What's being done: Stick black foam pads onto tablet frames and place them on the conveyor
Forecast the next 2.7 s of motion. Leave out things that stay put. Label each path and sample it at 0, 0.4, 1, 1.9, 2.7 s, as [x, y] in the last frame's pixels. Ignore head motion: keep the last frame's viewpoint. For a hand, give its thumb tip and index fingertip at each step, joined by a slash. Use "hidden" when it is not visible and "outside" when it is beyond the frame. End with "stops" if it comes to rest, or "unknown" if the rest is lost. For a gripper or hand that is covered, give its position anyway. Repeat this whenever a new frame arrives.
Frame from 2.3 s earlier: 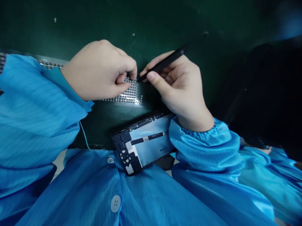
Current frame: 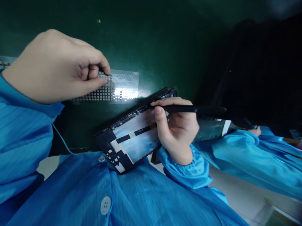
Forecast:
black tweezers: [189, 109] [139, 57] [178, 57] [139, 56] [221, 96]
left hand: [107, 79]/[107, 73] [110, 77]/[109, 75] [111, 76]/[107, 75] [106, 80]/[108, 74] [122, 78]/[108, 79]
right hand: [158, 108]/[160, 103] [109, 79]/[117, 70] [142, 78]/[145, 77] [114, 80]/[118, 75] [195, 96]/[191, 97]

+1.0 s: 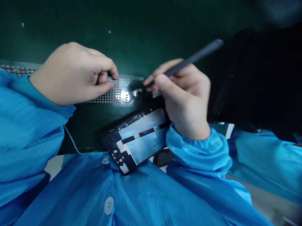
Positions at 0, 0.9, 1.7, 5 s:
black tweezers: [184, 64] [148, 63] [225, 100] [251, 69]
left hand: [121, 80]/[114, 78] [114, 83]/[115, 77] [131, 82]/[116, 82] outside
right hand: [150, 83]/[152, 81] [124, 84]/[127, 79] [200, 100]/[196, 100] [216, 76]/[191, 75]

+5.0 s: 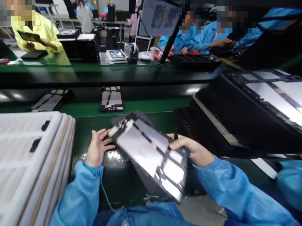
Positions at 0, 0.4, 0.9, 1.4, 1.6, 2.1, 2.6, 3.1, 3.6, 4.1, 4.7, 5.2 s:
black tweezers: [176, 136] [203, 146] [143, 143] [138, 146] [138, 146] [151, 176] [143, 150] [140, 148] [155, 172] [153, 162] [140, 149] [164, 156]
black tablet frame with silver panel: [150, 154] [163, 196] [144, 183] stops
left hand: [111, 133]/[112, 131] [137, 193]/[132, 180] [127, 155]/[128, 155] [126, 157]/[128, 158] [126, 157]/[128, 158] [124, 157]/[126, 157] [125, 156]/[126, 154] [127, 155]/[126, 155] [127, 155]/[127, 155] [130, 154]/[127, 156] [128, 154]/[127, 156] [130, 155]/[126, 153]
right hand: [164, 143]/[159, 141] [188, 144]/[191, 149] [136, 151]/[135, 148] [132, 155]/[132, 153] [131, 154]/[132, 152] [143, 182]/[141, 178] [136, 161]/[135, 157] [132, 156]/[133, 154] [146, 177]/[144, 174] [141, 168]/[138, 164] [133, 158]/[135, 155] [155, 159]/[154, 157]

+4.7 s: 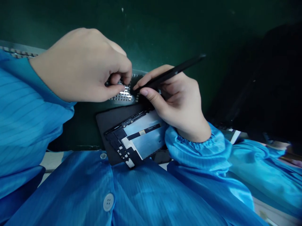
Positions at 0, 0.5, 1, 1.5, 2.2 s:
black tweezers: [169, 74] [207, 109] [205, 88] [169, 82] [214, 106]
right hand: [140, 92]/[142, 87] [176, 106]/[178, 102] [161, 97]/[162, 91] [137, 97]/[136, 92] [181, 102]/[185, 98]

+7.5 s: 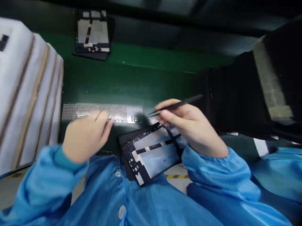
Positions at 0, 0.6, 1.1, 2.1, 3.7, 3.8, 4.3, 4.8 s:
black tweezers: [176, 105] [136, 98] [158, 115] [138, 101] [138, 102] [137, 103] [182, 126] [179, 130]
left hand: [112, 118]/[107, 123] [120, 112]/[120, 114] [121, 112]/[122, 114] [122, 115]/[123, 114] [123, 115]/[123, 114] [122, 115]/[123, 115] [125, 113]/[122, 114] [123, 116]/[121, 113]
right hand: [157, 110]/[154, 110] [126, 107]/[128, 104] [142, 121]/[143, 118] [124, 109]/[129, 106] [126, 112]/[129, 109] [125, 112]/[128, 110] [169, 125]/[170, 124] [163, 130]/[163, 125]

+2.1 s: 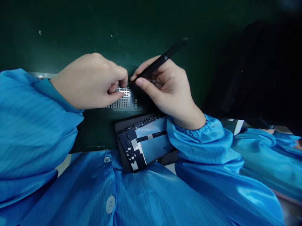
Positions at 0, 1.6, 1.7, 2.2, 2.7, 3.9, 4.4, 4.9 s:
black tweezers: [158, 63] [157, 66] [156, 67] [219, 114] [211, 120] [219, 115] [187, 80] [154, 73]
left hand: [118, 90]/[118, 87] [120, 90]/[119, 88] [119, 89]/[119, 89] [128, 86]/[117, 87] [122, 92]/[115, 86] [125, 91]/[118, 87] [128, 86]/[119, 87] [122, 89]/[118, 88]
right hand: [129, 78]/[134, 74] [131, 85]/[133, 79] [130, 86]/[132, 82] [193, 110]/[195, 108] [180, 116]/[185, 110] [190, 111]/[193, 108] [155, 96]/[156, 90] [124, 92]/[132, 84]

